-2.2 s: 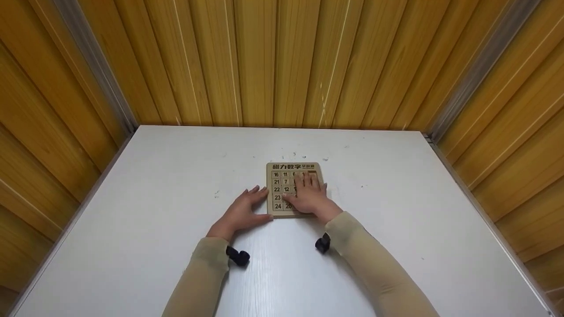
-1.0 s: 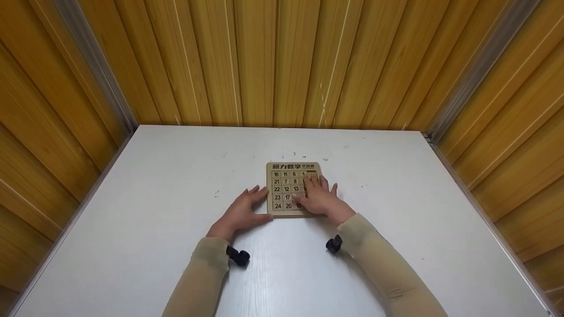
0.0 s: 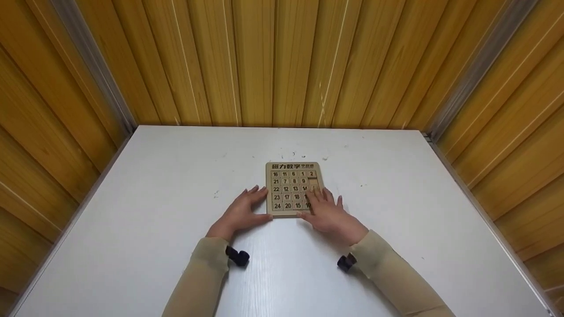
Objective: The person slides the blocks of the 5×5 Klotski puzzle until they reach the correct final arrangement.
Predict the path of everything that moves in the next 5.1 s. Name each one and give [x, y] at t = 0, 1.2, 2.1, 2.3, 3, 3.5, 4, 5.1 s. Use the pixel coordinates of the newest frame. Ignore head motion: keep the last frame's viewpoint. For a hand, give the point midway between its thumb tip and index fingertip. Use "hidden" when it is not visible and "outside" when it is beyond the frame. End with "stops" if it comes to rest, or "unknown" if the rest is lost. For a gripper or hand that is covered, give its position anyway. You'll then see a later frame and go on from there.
right hand: [308, 203] [311, 212] [310, 206] [311, 217] unknown

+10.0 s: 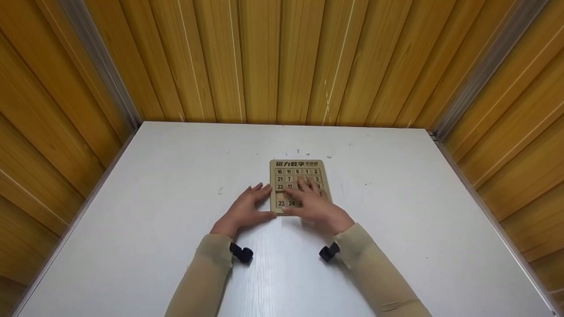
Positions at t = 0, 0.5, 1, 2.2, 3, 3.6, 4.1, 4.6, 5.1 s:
right hand: [287, 202] [286, 199] [285, 204] [283, 196] [283, 182] [287, 184] unknown

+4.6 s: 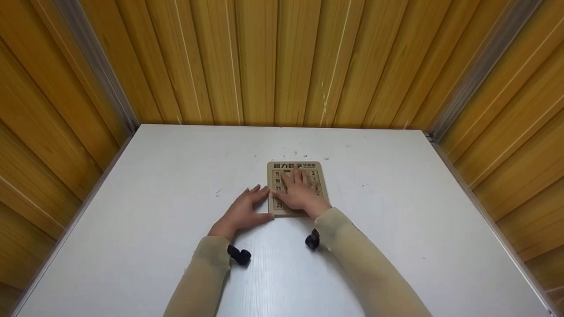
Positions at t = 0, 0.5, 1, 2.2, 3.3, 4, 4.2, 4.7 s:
right hand: [282, 183] [287, 185] [279, 187] [293, 184] [304, 182] [297, 184] [301, 183] [307, 190]

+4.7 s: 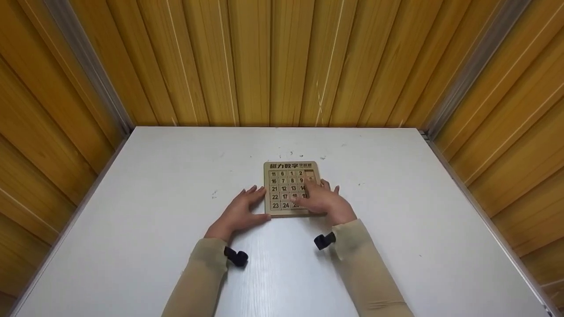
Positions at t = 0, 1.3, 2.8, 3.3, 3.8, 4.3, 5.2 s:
right hand: [303, 190] [305, 194] [309, 207] [308, 203] [311, 223] [310, 219] [301, 224]

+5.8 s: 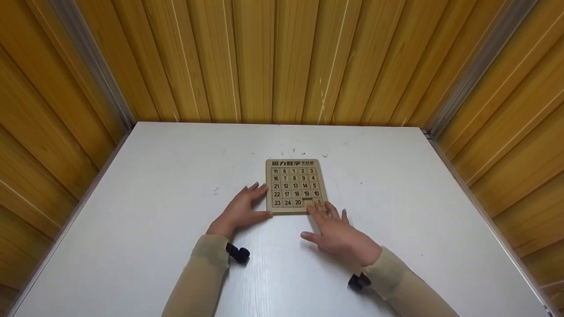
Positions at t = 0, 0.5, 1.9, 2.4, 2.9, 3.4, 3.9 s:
right hand: [309, 221] [292, 224] [282, 226] unknown

